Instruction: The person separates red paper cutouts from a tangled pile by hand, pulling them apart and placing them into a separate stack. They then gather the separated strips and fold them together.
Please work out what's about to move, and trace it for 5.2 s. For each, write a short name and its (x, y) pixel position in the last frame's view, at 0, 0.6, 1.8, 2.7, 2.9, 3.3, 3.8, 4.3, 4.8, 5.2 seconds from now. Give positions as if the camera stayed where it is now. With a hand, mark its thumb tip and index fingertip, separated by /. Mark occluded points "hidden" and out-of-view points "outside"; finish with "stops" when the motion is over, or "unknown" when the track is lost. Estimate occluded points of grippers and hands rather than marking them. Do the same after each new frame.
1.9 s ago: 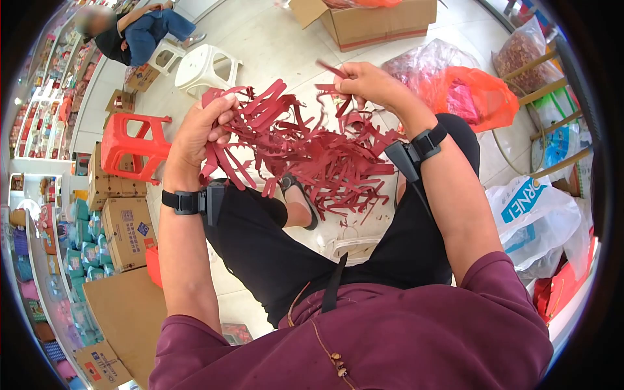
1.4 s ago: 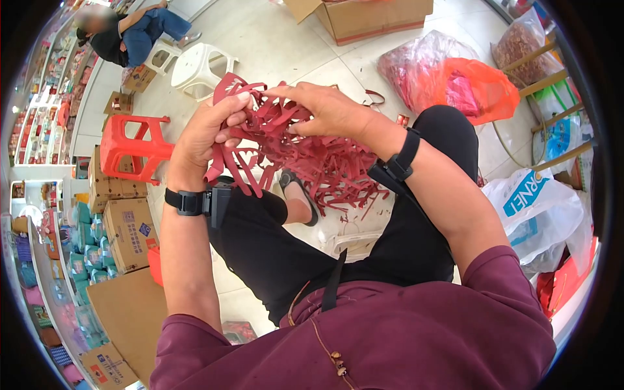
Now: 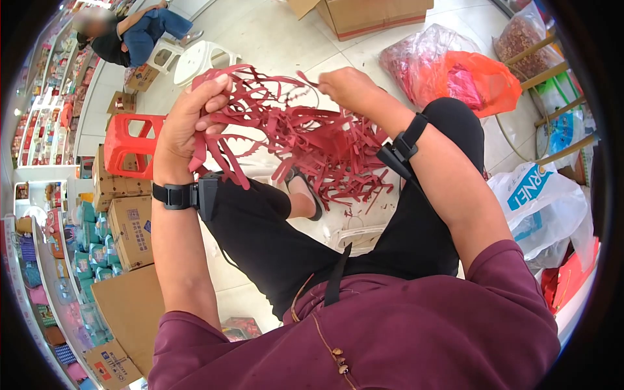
tangled red paper cutout bundle: (249, 105) (250, 106) (258, 100) (236, 94) (221, 96) (235, 105) (239, 94) (230, 87) (211, 99) (213, 98)
left hand: (222, 77)/(232, 87) (248, 78)/(261, 75) (223, 68)/(235, 63) (164, 67)/(176, 58) (154, 63)/(167, 54) (189, 63)/(204, 56) (183, 62)/(201, 54) (161, 50)/(179, 40) (128, 65)/(140, 57) (137, 61)/(150, 53)
right hand: (322, 90)/(326, 89) (271, 102)/(268, 91) (322, 97)/(316, 82) (338, 104)/(341, 102) (338, 113)/(344, 106) (291, 104)/(278, 99) (306, 92)/(302, 93) (322, 71)/(316, 70) (310, 87)/(307, 94) (285, 117)/(280, 118)

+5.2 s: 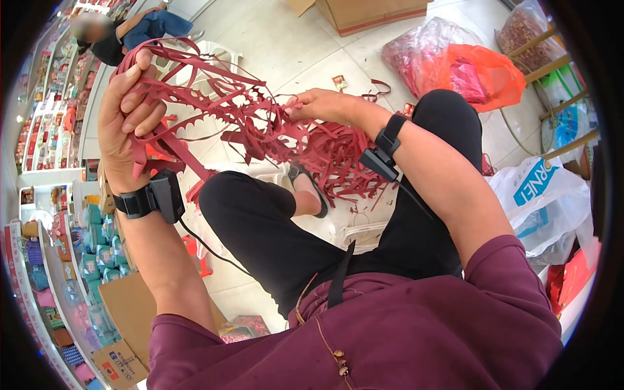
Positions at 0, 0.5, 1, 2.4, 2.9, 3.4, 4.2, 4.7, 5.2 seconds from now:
tangled red paper cutout bundle: (213, 99) (212, 91) (227, 93) (260, 95) (267, 94) (273, 88) (264, 95) stops
left hand: (133, 67)/(145, 58) (126, 62)/(140, 48) (177, 52)/(195, 46) (235, 56)/(254, 58) (247, 56)/(268, 56) (257, 62)/(265, 53) (234, 57)/(248, 52) (234, 54)/(244, 49) (241, 59)/(250, 50)
right hand: (287, 115)/(283, 116) (341, 128)/(330, 114) (280, 128)/(276, 59) (307, 83)/(299, 75) (280, 88)/(285, 87) (304, 72)/(310, 77) (300, 106)/(295, 100) (289, 98)/(291, 102) (285, 110)/(287, 105)

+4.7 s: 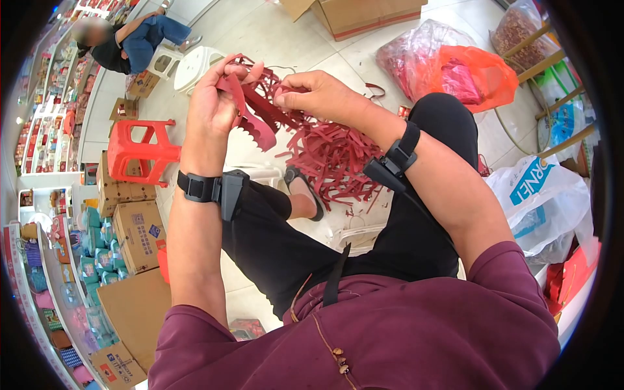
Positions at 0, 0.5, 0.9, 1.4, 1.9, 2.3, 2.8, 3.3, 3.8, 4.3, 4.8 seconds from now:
tangled red paper cutout bundle: (255, 99) (259, 99) (258, 95) (251, 92) (252, 85) (244, 87) (224, 86) (211, 79) (209, 81) (207, 80) (201, 79)
left hand: (227, 60)/(237, 55) (234, 64)/(243, 56) (230, 59)/(237, 50) (211, 56)/(221, 47) (206, 44)/(224, 33) (192, 45)/(208, 35) (148, 48)/(161, 35) (128, 40)/(131, 43) (110, 47)/(134, 23) (108, 45)/(130, 20) (94, 43)/(114, 21)
right hand: (279, 102)/(282, 106) (276, 114)/(279, 108) (282, 109)/(283, 108) (291, 102)/(283, 97) (299, 98)/(307, 84) (301, 101)/(305, 91) (330, 112)/(330, 107) (320, 103)/(312, 89) (303, 105)/(301, 108) (291, 135)/(294, 133) (323, 135)/(320, 128)

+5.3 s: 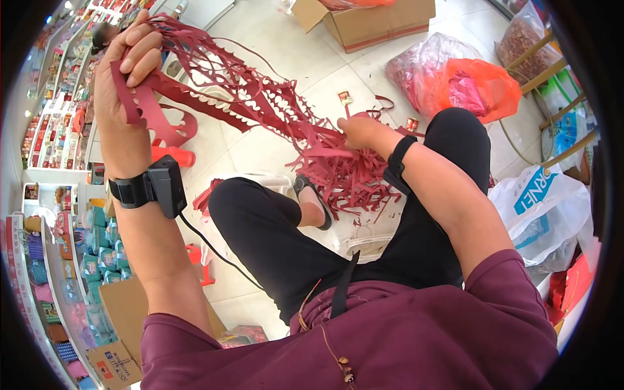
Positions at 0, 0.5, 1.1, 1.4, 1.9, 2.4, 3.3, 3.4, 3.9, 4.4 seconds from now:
tangled red paper cutout bundle: (222, 83) (234, 73) (264, 78) (291, 90) (297, 103) (259, 90) (234, 88) (234, 86) (238, 83) (223, 77)
left hand: (128, 26)/(146, 11) (165, 15)/(187, 0) (210, 35)/(228, 29) (275, 69)/(278, 73) (315, 90)/(312, 88) (248, 71)/(254, 72) (206, 59)/(210, 62) (204, 57)/(208, 60) (208, 52)/(212, 54) (190, 48)/(196, 48)
right hand: (346, 135)/(342, 130) (279, 119)/(294, 64) (296, 92)/(292, 94) (305, 80)/(298, 89) (300, 76)/(288, 86) (318, 83)/(313, 87) (308, 93)/(304, 104) (309, 95)/(304, 104) (303, 108)/(300, 105) (332, 116)/(338, 116)

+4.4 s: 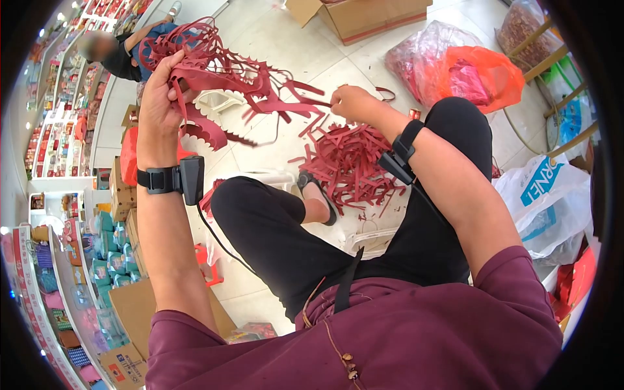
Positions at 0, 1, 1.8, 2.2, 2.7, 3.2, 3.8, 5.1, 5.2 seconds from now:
tangled red paper cutout bundle: (215, 80) (207, 77) (201, 71) (210, 81) (183, 79) (263, 79) (338, 69) (532, 157) (519, 181)
left hand: (177, 55)/(183, 54) (165, 51)/(176, 45) (155, 46)/(162, 47) (156, 55)/(166, 36) (128, 64)/(146, 52) (220, 47)/(237, 50) (288, 31)/(332, 47) (255, 88)/(279, 90) (267, 90)/(288, 94)
right hand: (330, 111)/(336, 111) (322, 125)/(324, 121) (330, 118)/(331, 113) (296, 119)/(292, 87) (338, 132)/(342, 129) (290, 48)/(293, 38) (315, 90)/(309, 86) (548, 174)/(547, 192) (526, 209)/(524, 217)

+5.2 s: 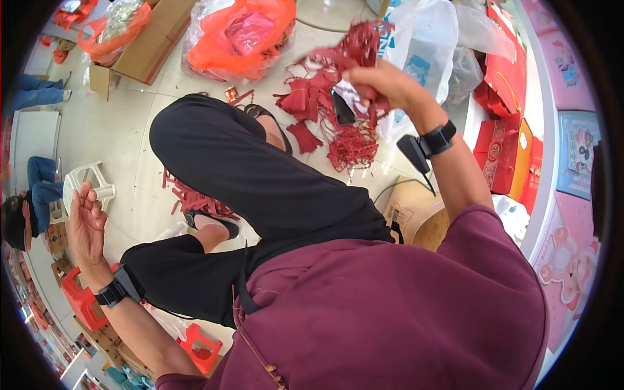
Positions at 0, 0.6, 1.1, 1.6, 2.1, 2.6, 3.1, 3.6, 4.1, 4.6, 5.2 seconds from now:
tangled red paper cutout bundle: (353, 63) (355, 147) (355, 147) (355, 147) (355, 147) hidden hidden hidden hidden hidden hidden
red paper cutout piece with serrated border: hidden hidden hidden hidden (187, 188) (167, 182) (92, 188) (77, 197) (89, 205) (57, 222) (70, 183)
left hand: (74, 193)/(88, 183) (89, 193)/(102, 184) (91, 201)/(101, 190) (137, 183)/(143, 184) (178, 184)/(168, 187) (166, 181)/(166, 183) (84, 198)/(85, 195) (52, 203)/(57, 201) (86, 192)/(92, 192) (83, 187)/(88, 174) (83, 180)/(92, 177)
right hand: (346, 77)/(355, 85) (376, 156)/(380, 151) (338, 35)/(331, 39) (22, 152)/(27, 153) (118, 128)/(121, 131) (109, 123)/(111, 124) (113, 156)/(113, 156) (108, 193)/(104, 181) (71, 159)/(80, 162) (21, 169)/(27, 175) (32, 146)/(38, 151)

